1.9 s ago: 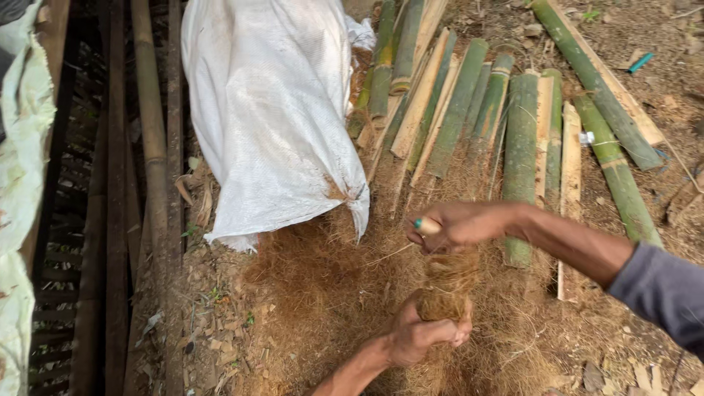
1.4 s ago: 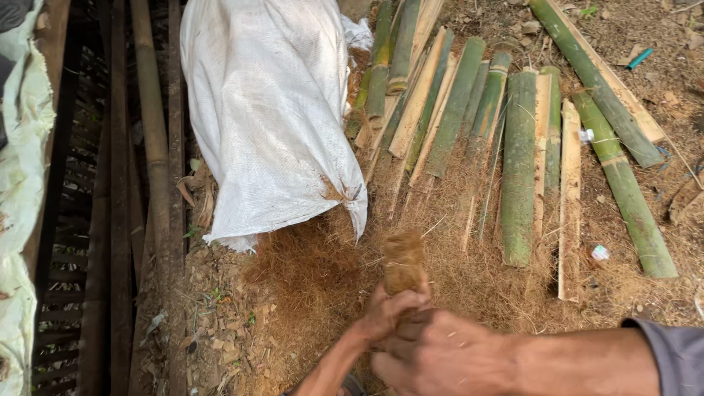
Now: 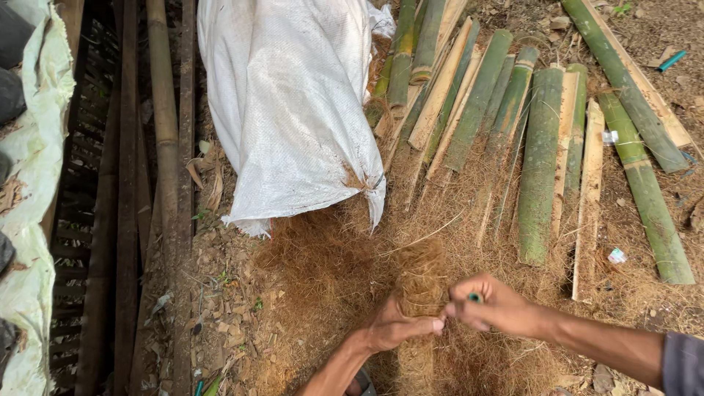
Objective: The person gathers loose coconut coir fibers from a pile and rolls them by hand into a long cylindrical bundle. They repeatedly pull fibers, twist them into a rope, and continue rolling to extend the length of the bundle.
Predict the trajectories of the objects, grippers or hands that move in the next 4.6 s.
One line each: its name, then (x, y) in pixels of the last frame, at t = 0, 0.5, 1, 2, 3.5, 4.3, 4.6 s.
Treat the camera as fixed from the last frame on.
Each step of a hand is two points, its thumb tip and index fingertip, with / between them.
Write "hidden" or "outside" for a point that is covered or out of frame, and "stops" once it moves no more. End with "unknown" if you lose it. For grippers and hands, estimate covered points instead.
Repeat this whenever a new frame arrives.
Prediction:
rolled coconut coir pole: (419, 308) (454, 309) (413, 307) (427, 307) (422, 328) (460, 355) outside
thread spool with teal core: (474, 298) (394, 264) (470, 354) hidden (472, 312) (405, 239) (402, 368)
left hand: (436, 328)/(440, 307) (476, 330)/(474, 339) (435, 319)/(436, 324) (442, 349)/(442, 328) (421, 349)/(440, 322) (483, 319)/(487, 344) (452, 322)/(463, 324)
right hand: (451, 302)/(471, 317) (406, 279)/(428, 267) (456, 343)/(451, 347) (409, 371)/(415, 374) (448, 325)/(480, 330) (401, 262)/(427, 263) (419, 331)/(424, 331)

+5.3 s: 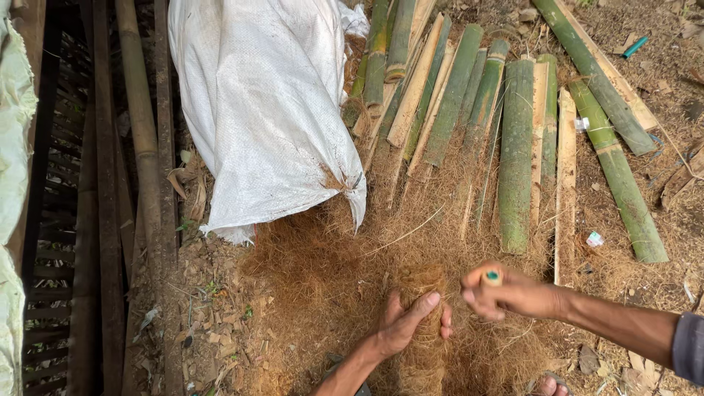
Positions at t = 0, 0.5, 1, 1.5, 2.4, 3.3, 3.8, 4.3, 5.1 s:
rolled coconut coir pole: (424, 339) (438, 345) (436, 372) (419, 347) (428, 346) (443, 355) (431, 391) (422, 334) (462, 331)
thread spool with teal core: (492, 277) (414, 255) (443, 271) (475, 288) hidden hidden hidden (491, 337) (430, 257)
left hand: (436, 295)/(445, 310) (419, 285)/(464, 314) (436, 339)/(439, 304) (404, 287)/(428, 278) (410, 284)/(426, 293) (458, 307)/(447, 272) (464, 346)/(468, 336) (446, 343)/(448, 342) (485, 352)/(484, 352)
right hand: (466, 296)/(483, 308) (408, 274)/(426, 279) (398, 309)/(409, 315) (456, 295)/(485, 308) (438, 260)/(453, 274) (411, 271)/(433, 273) (410, 336)/(420, 328) (461, 354)/(490, 359) (428, 280)/(439, 282)

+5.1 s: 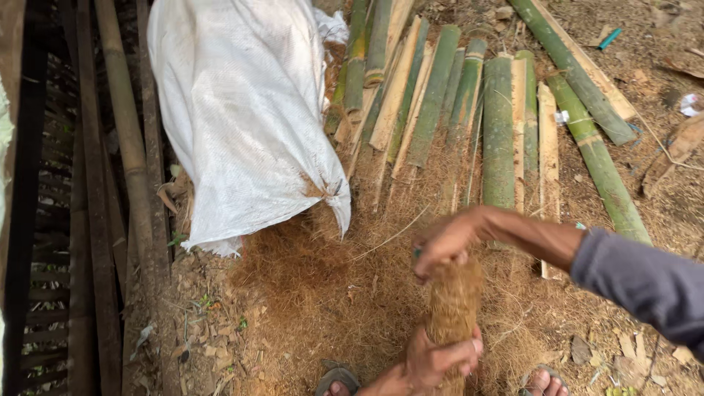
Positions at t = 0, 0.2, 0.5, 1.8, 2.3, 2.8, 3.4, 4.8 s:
rolled coconut coir pole: (452, 324) (426, 345) (377, 335) (356, 315) (358, 314) (425, 307) (387, 323) (433, 308)
thread spool with teal core: (418, 254) (386, 254) hidden hidden (378, 230) hidden hidden (374, 234)
left hand: (475, 343)/(475, 343) (458, 301)/(452, 305) (408, 290)/(410, 274) (372, 282)/(378, 279) (362, 282)/(379, 266) (449, 325)/(451, 315) (391, 293)/(386, 286) (456, 327)/(448, 325)
right hand: (417, 277)/(428, 278) (402, 261)/(428, 249) (362, 263)/(347, 250) (382, 239)/(395, 256) (372, 243)/(366, 245) (368, 262)/(398, 247) (398, 311)/(417, 309) (373, 268)/(397, 251)

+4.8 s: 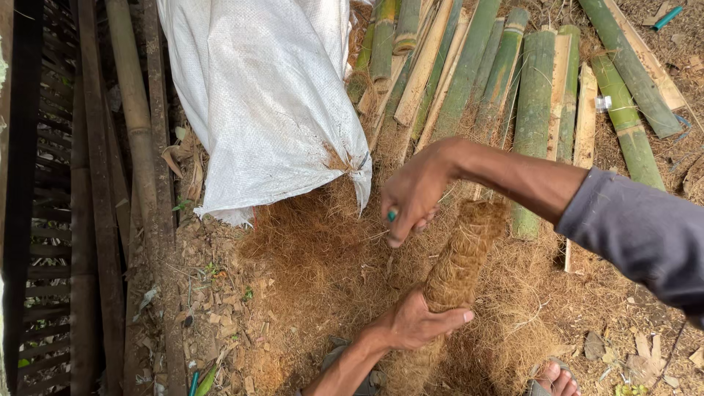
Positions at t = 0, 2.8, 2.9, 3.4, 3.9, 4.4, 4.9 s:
rolled coconut coir pole: (445, 297) hidden hidden (404, 298) (425, 306) (397, 297) (439, 309)
thread spool with teal core: (393, 216) hidden hidden hidden (367, 283) (463, 283) (413, 222)
left hand: (469, 318)/(459, 315) (463, 247)/(467, 257) (431, 280)/(437, 285) (420, 335)/(436, 313) (439, 331)/(447, 316) (418, 328)/(421, 331) (440, 366)/(451, 350)

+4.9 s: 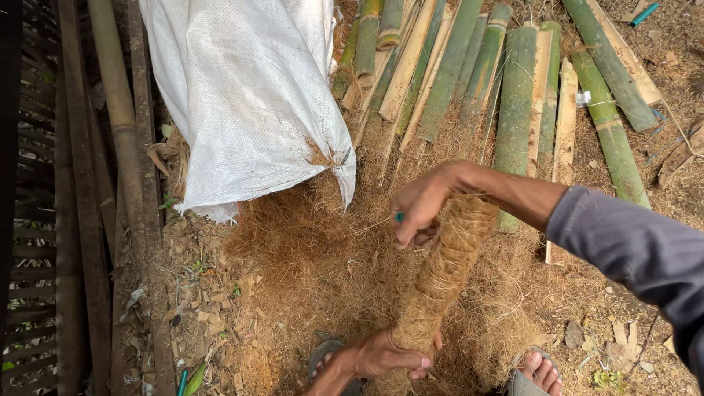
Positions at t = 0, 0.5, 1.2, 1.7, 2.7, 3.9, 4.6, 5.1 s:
rolled coconut coir pole: (427, 306) (406, 261) (387, 281) (378, 252) (387, 247) (387, 255) (407, 285) (366, 235)
thread spool with teal core: (399, 218) (420, 236) (455, 268) (436, 214) (444, 252) hidden (427, 240) (416, 322)
left hand: (428, 363)/(439, 347) (413, 338)/(416, 340) (404, 318)/(412, 313) (394, 301)/(404, 287) (376, 260)/(398, 282) (385, 276)/(372, 264) (402, 314)/(374, 307) (382, 268)/(383, 242)
right hand: (399, 253)/(422, 248) (400, 319)/(405, 299) (432, 287)/(449, 294) (419, 227)/(429, 236) (429, 275)/(450, 272) (410, 294)/(418, 285) (421, 273)/(441, 266) (397, 306)/(403, 305)

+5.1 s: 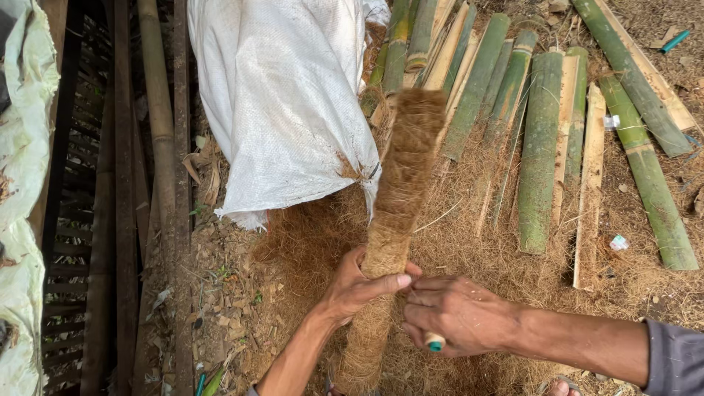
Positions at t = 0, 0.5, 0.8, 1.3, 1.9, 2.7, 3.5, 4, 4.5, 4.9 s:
rolled coconut coir pole: (386, 251) (382, 226) (367, 198) (328, 209) (350, 224) (301, 220) (338, 254) (249, 241) (279, 238) (270, 238)
thread spool with teal core: (435, 342) (422, 290) (435, 293) (460, 300) (457, 211) (398, 365) (437, 261) (463, 291) hidden hidden
left hand: (402, 284)/(403, 258) (373, 229)/(400, 216) (358, 190)/(370, 164) (347, 223)/(374, 214) (360, 244)/(392, 225) (366, 228)/(354, 211) (335, 236)/(337, 219) (301, 227)/(287, 207) (278, 220)/(281, 207) (333, 226)/(314, 207)
right hand: (415, 324)/(421, 324) (406, 283)/(403, 274) (382, 348)/(387, 354) (439, 298)/(461, 303) (421, 222)/(442, 234) (384, 365)/(389, 358) (407, 269)/(412, 273) (433, 282)/(453, 295) (411, 282)/(417, 286) (405, 322)/(417, 331)

